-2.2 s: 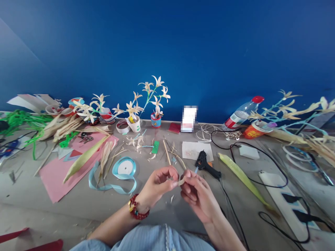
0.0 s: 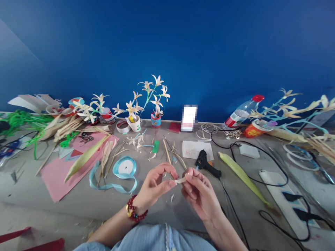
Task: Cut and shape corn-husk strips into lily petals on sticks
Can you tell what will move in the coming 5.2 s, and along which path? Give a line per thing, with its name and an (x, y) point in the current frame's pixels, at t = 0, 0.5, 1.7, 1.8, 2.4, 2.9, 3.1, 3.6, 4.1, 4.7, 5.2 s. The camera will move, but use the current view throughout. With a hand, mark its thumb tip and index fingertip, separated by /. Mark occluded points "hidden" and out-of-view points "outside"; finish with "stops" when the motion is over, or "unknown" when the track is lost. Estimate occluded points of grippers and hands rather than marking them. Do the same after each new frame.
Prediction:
small corn-husk petal: (180, 181) (180, 177) (180, 184) (181, 184) (180, 185) (179, 188) (179, 188) (179, 190) (177, 185) (176, 185) (175, 178)
left hand: (174, 181)/(175, 180) (175, 178)/(172, 183) (167, 179)/(167, 182) (167, 179)/(168, 182) (176, 186)/(172, 187) (174, 188)/(171, 189) (176, 188)/(171, 191) (173, 191)/(169, 193) (172, 187)/(168, 188) (178, 189)/(173, 191) (175, 181)/(172, 182)
right hand: (186, 174)/(191, 180) (178, 180)/(181, 184) (183, 184)/(187, 189) (183, 184)/(187, 189) (185, 181)/(185, 185) (186, 181)/(188, 186) (177, 188)/(180, 191) (184, 183)/(184, 189) (189, 181)/(189, 185) (181, 180)/(184, 188) (216, 213)/(219, 217)

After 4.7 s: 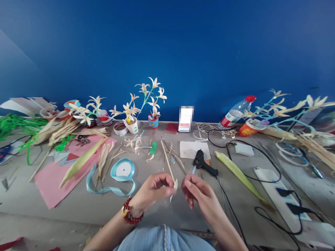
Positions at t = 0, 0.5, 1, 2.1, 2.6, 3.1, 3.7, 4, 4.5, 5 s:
small corn-husk petal: (175, 185) (174, 177) (173, 172) (172, 174) (172, 173) (173, 176) (173, 177) (173, 177) (173, 174) (152, 158)
black-handled scissors: hidden (211, 202) (218, 209) (187, 195) (190, 195) (189, 196) (189, 197) (189, 197) (211, 206) (207, 197)
left hand: (177, 189)/(172, 190) (174, 181)/(171, 182) (176, 178)/(170, 179) (173, 180)/(171, 178) (174, 178)/(172, 178) (174, 182)/(172, 185) (172, 182)/(171, 184) (173, 181)/(172, 184) (173, 178)/(172, 180) (150, 162)/(150, 165)
right hand: (180, 180)/(182, 188) (214, 212)/(218, 216) (216, 216)/(212, 211) (185, 207)/(193, 203) (188, 203)/(197, 206) (187, 206)/(194, 204) (186, 206)/(195, 208) (187, 205)/(198, 209) (211, 209)/(219, 215) (208, 203)/(210, 205)

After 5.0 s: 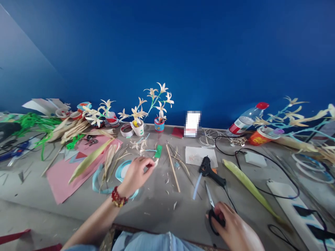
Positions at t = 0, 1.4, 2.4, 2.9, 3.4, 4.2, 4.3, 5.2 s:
small corn-husk petal: hidden hidden (157, 160) (158, 157) (165, 172) (176, 176) (173, 174) (170, 172)
black-handled scissors: (213, 208) (211, 204) hidden hidden (204, 201) (185, 190) (188, 192) (184, 198)
left hand: (154, 167)/(154, 169) (145, 161)/(151, 162) (155, 161)/(155, 164) (158, 157)/(155, 160) (165, 173)/(163, 174) (178, 182)/(173, 184) (174, 178)/(170, 180) (170, 177)/(168, 176)
right hand: (213, 214)/(216, 217) (210, 204)/(208, 205) unknown

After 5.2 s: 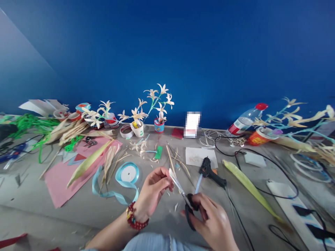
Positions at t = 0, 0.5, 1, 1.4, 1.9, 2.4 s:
black-handled scissors: (186, 199) (186, 200) (187, 200) (187, 201) (193, 201) (189, 203)
right hand: (186, 209)/(193, 210) (186, 210)/(194, 213) (186, 209)/(194, 213) (184, 210)/(196, 215) (188, 209)/(200, 215) (184, 211)/(196, 214)

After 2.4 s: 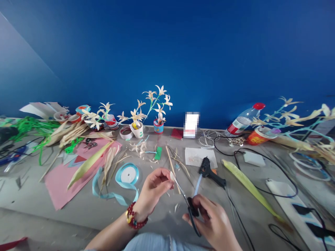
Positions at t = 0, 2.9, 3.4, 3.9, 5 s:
small corn-husk petal: (172, 177) (155, 160) hidden hidden hidden
black-handled scissors: (188, 203) hidden (220, 209) (209, 210) (209, 210)
left hand: (173, 181)/(171, 180) (151, 158)/(153, 162) (146, 160)/(151, 166) (183, 214)/(190, 210) (132, 183)/(138, 179)

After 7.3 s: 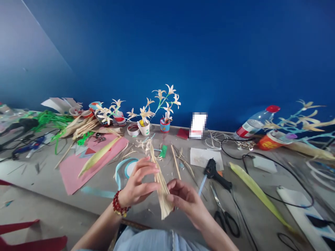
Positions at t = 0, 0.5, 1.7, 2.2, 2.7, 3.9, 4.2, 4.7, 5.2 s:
dried beige corn husk: (161, 187) (170, 173) (178, 173) (148, 184) (113, 157) stops
long narrow corn-husk strip: hidden hidden hidden (213, 172) (217, 173) (195, 175) (198, 177) (214, 181) (213, 182)
left hand: (153, 183)/(161, 187) (174, 183)/(172, 188) (172, 190)/(174, 193) (137, 193)/(130, 198) (116, 162)/(113, 158) (183, 190)/(181, 195) (182, 193)/(179, 197) (179, 190)/(177, 196) (175, 186)/(177, 186)
right hand: (169, 194)/(169, 193) (177, 187)/(178, 196) (182, 192)/(186, 197) (228, 176)/(231, 180) (210, 181)/(210, 188) (190, 182)/(190, 190) (192, 183)/(195, 194) (195, 185)/(198, 198) (195, 185)/(197, 193)

